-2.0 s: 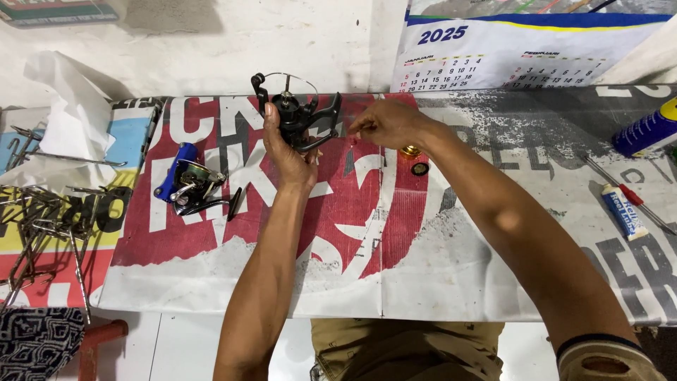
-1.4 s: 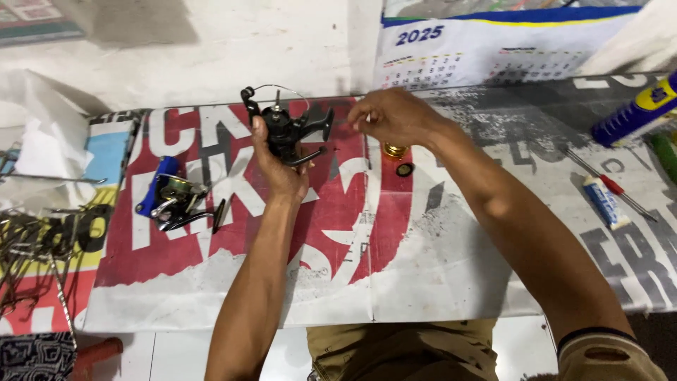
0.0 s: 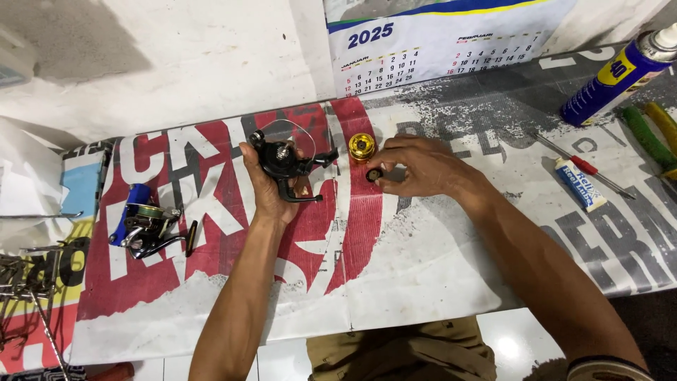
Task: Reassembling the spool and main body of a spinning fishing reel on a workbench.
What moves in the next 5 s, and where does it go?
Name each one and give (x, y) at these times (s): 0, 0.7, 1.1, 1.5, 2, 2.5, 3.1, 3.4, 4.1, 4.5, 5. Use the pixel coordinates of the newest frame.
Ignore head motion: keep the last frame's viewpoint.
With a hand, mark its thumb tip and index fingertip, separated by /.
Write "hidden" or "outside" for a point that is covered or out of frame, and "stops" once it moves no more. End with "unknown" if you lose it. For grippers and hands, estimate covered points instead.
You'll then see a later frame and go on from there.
black spinning reel body: (281, 162) (295, 167) (294, 164) (299, 163) (298, 160) (300, 160) (284, 162) (283, 159) (280, 162) (284, 165) (291, 164)
gold reel spool: (362, 147) (365, 145) (390, 121) (395, 114) (398, 113) (392, 117) (310, 141) (300, 142) (300, 150) (301, 153) (306, 155)
left hand: (241, 146)/(292, 146) (259, 150)/(293, 149) (253, 146)/(299, 153) (261, 144)/(301, 149) (265, 141)/(302, 146) (267, 137)/(299, 146) (251, 124)/(287, 141) (254, 133)/(289, 139) (247, 135)/(282, 145) (257, 140)/(288, 146) (269, 147)/(293, 149)
right hand: (378, 184)/(373, 170) (363, 163)/(366, 147) (410, 108)/(403, 107) (418, 101)/(402, 104) (418, 103)/(401, 102) (413, 108)/(398, 108) (317, 160)/(311, 133) (307, 158)/(299, 140) (317, 165)/(292, 130) (312, 164)/(286, 129) (312, 171)/(295, 129)

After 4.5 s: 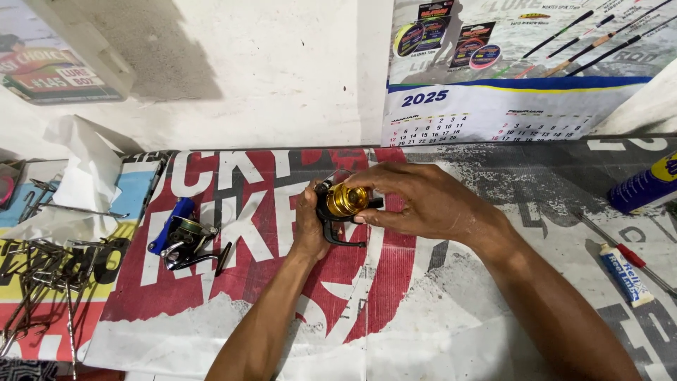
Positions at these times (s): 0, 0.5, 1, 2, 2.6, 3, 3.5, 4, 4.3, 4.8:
left hand: (309, 181)/(334, 189) (317, 188)/(336, 191) (328, 186)/(339, 194) (297, 175)/(347, 190) (297, 167)/(342, 187) (303, 178)/(342, 201) (305, 176)/(340, 197) (306, 179)/(334, 198) (296, 169)/(339, 195) (303, 175)/(340, 204)
right hand: (362, 216)/(343, 181) (360, 223)/(349, 180) (363, 215)/(361, 190) (355, 199)/(361, 182) (370, 207)/(356, 168) (357, 198)/(358, 177) (362, 205)/(361, 176) (354, 195)/(359, 176) (357, 204)/(348, 167) (355, 187)/(358, 175)

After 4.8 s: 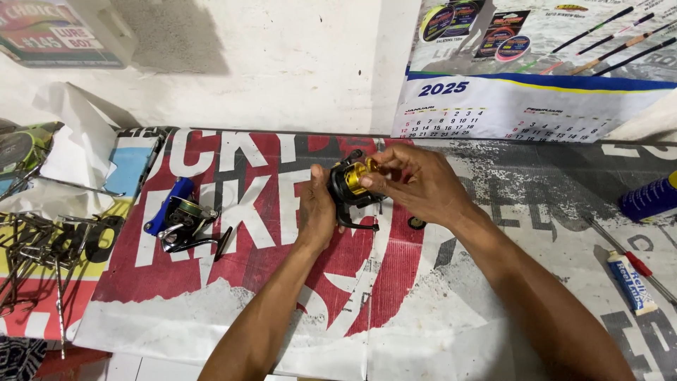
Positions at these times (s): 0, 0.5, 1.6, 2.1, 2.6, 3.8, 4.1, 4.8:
black spinning reel body: (344, 189) (340, 197) (342, 198) (350, 197) (343, 191) (330, 186) (352, 200) (333, 187)
gold reel spool: (361, 176) (354, 177) (359, 182) (366, 175) (365, 183) (357, 168) (379, 188) (360, 170)
left hand: (314, 162)/(349, 194) (305, 159)/(349, 204) (329, 159)/(351, 180) (349, 170)/(353, 190) (366, 197)/(355, 177) (363, 190)/(334, 163) (383, 211)/(359, 182) (363, 193)/(341, 161)
right hand: (369, 178)/(372, 165) (367, 196)/(357, 151) (370, 208)/(359, 159) (372, 183)/(380, 163) (384, 167)/(374, 134) (397, 190)/(392, 185) (405, 166)/(395, 162) (396, 188)/(387, 176)

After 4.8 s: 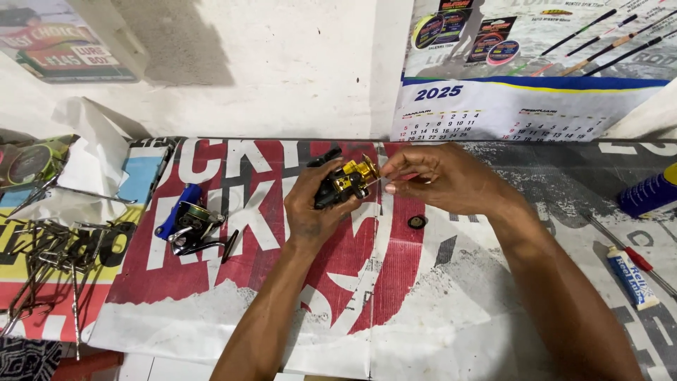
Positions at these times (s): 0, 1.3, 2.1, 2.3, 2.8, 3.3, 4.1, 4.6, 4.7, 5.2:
black spinning reel body: (333, 189) (331, 186) (353, 210) (344, 199) (347, 197) (291, 171) (281, 169) (294, 174) (295, 174) (308, 180)
gold reel spool: (359, 173) (354, 168) (363, 194) (348, 174) (350, 172) (277, 143) (268, 143) (282, 145) (284, 145) (303, 148)
left hand: (362, 195)/(340, 164) (361, 190)/(334, 161) (356, 207)/(365, 179) (335, 179)/(347, 189) (345, 171)/(349, 183) (263, 165)/(306, 169) (251, 165)/(293, 165) (266, 162)/(304, 167) (266, 160)/(306, 165) (277, 157)/(325, 168)
right hand: (392, 188)/(384, 177) (393, 202)/(381, 193) (396, 163)/(377, 156) (398, 165)/(375, 153) (385, 186)/(379, 151) (401, 166)/(393, 153) (350, 200)/(350, 200) (368, 201)/(357, 199) stops

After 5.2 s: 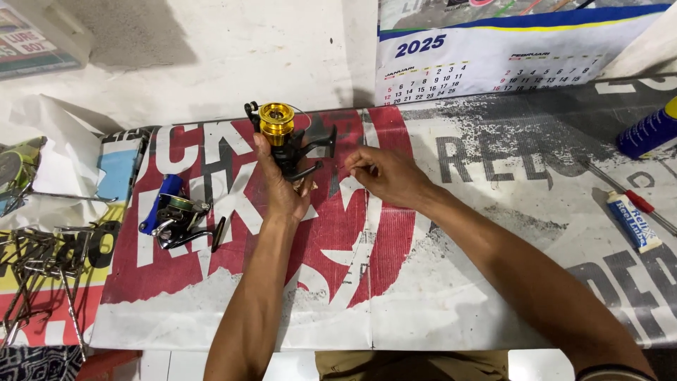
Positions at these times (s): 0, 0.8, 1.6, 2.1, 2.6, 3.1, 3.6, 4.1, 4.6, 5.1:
black spinning reel body: (287, 155) (301, 149) (323, 157) (306, 158) (344, 176) (356, 184) (309, 154) (318, 162) (314, 161) (299, 159)
gold reel spool: (276, 120) (292, 113) (330, 127) (290, 129) (349, 143) (362, 157) (293, 119) (296, 126) (292, 130) (267, 135)
left hand: (248, 132)/(304, 139) (263, 140)/(314, 149) (344, 156)/(330, 126) (280, 147)/(307, 151) (316, 150)/(348, 183) (332, 156)/(357, 195) (279, 144)/(332, 139) (288, 140)/(329, 137) (277, 149)/(336, 162) (257, 151)/(309, 146)
right hand: (355, 172)/(347, 166) (355, 152)/(350, 123) (363, 142)/(353, 120) (366, 143)/(359, 127) (371, 152)/(359, 111) (369, 146)/(382, 147) (352, 176)/(352, 99) (359, 147)/(351, 116) (347, 155)/(337, 145) (341, 181)/(346, 172)

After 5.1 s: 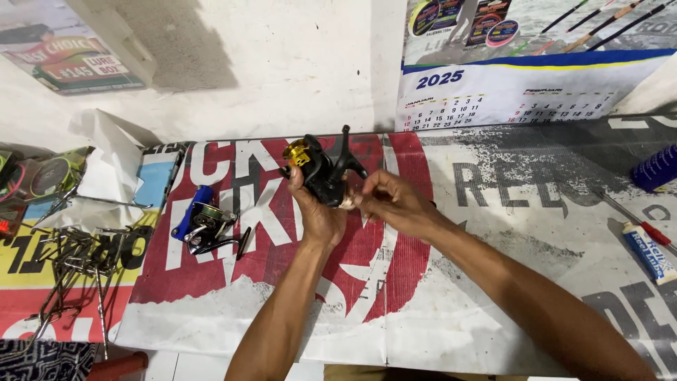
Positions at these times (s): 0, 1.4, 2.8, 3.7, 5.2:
black spinning reel body: (324, 178) (335, 183) (348, 193) (336, 195) (358, 193)
gold reel spool: (297, 155) (319, 158) (405, 158) (439, 191) (451, 187)
left hand: (288, 169)/(334, 166) (291, 178)/(340, 154) (334, 199)/(353, 177) (336, 198)/(331, 180) (423, 210)/(417, 183)
right hand: (362, 200)/(366, 192) (355, 199)/(357, 189) (425, 139)/(397, 135) (457, 177)/(438, 175) (467, 170)/(452, 173)

